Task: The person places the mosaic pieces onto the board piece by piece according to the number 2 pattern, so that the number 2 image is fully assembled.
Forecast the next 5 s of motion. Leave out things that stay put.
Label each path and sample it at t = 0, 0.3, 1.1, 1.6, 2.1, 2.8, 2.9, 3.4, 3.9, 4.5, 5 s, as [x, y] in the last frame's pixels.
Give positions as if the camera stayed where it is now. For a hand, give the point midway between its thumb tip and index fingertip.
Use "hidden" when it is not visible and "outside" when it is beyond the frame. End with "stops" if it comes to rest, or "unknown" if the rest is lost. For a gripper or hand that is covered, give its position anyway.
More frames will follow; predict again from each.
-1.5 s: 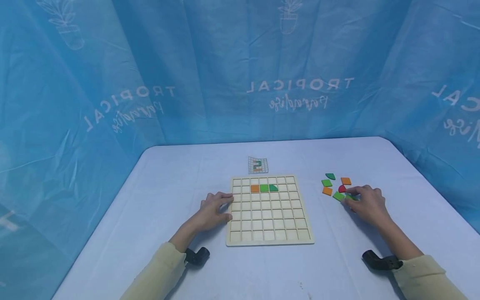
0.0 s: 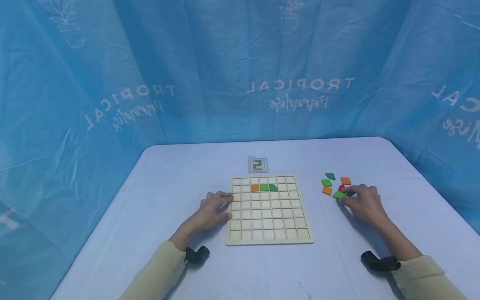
light green square tile: [341, 194] [331, 193] [303, 191] [290, 191] [281, 190] [274, 191] [274, 191] stops
right hand: [336, 195] [325, 192] [297, 191] [282, 191] [274, 190] [268, 190] [267, 191] [266, 192] [267, 193] [267, 194] [271, 189]

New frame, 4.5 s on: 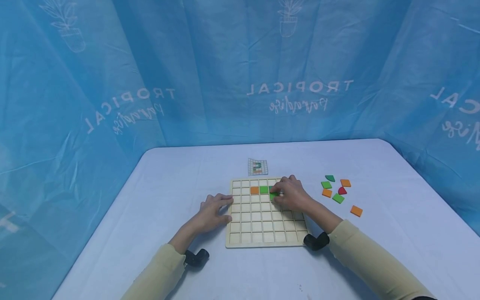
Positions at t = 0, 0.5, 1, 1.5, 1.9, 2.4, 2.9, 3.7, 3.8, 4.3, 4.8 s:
right hand: [267, 196] [271, 191] [282, 189] [297, 187] [313, 179] [324, 177] [328, 178] [328, 178] [326, 178] [321, 178] [320, 178]

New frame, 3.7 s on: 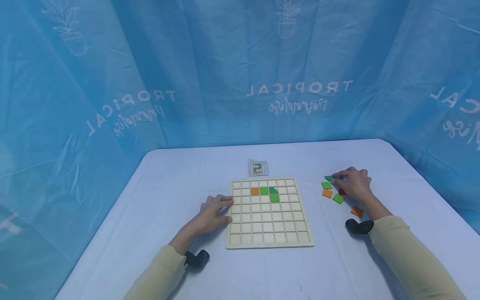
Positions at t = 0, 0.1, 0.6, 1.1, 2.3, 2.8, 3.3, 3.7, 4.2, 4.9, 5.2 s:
dark green quarter-circle tile: [329, 178] [328, 178] [326, 178] [327, 179] [296, 188] [287, 195] [280, 200] [276, 204] stops
right hand: [328, 178] [326, 178] [321, 178] [320, 178] [290, 188] [278, 195] [272, 201] [269, 204] [267, 205] [267, 205] [269, 202]

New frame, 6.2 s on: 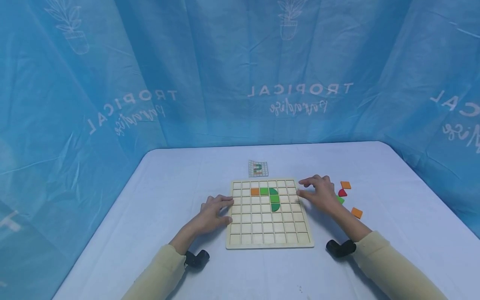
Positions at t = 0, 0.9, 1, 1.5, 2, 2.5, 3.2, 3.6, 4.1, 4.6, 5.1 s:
light green square tile: [321, 187] [321, 187] [321, 187] [322, 187] [320, 187] [320, 187] [313, 184] [301, 187] [285, 191] [276, 196] [270, 201]
right hand: [293, 187] [308, 183] [310, 184] [313, 185] [315, 186] [316, 186] [309, 184] [296, 185] [279, 189] [269, 196] [262, 201]

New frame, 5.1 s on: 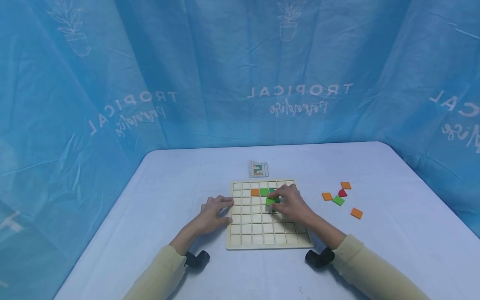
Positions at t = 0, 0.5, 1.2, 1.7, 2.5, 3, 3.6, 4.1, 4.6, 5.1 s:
right hand: [262, 202] [260, 206] [259, 206] [258, 205] [282, 195] [303, 193] [330, 195] [340, 196] [340, 194] [335, 192]

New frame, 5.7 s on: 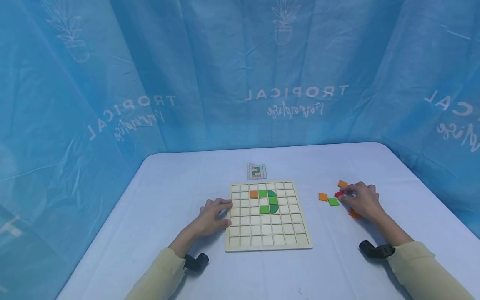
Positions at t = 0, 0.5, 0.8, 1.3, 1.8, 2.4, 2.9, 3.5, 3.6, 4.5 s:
red quarter-circle tile: [339, 194] [339, 194] [334, 191] [316, 193] [296, 197] [275, 201] [263, 206] [256, 208] stops
right hand: [335, 194] [335, 193] [329, 192] [311, 193] [291, 197] [270, 202] [258, 205] [250, 208] stops

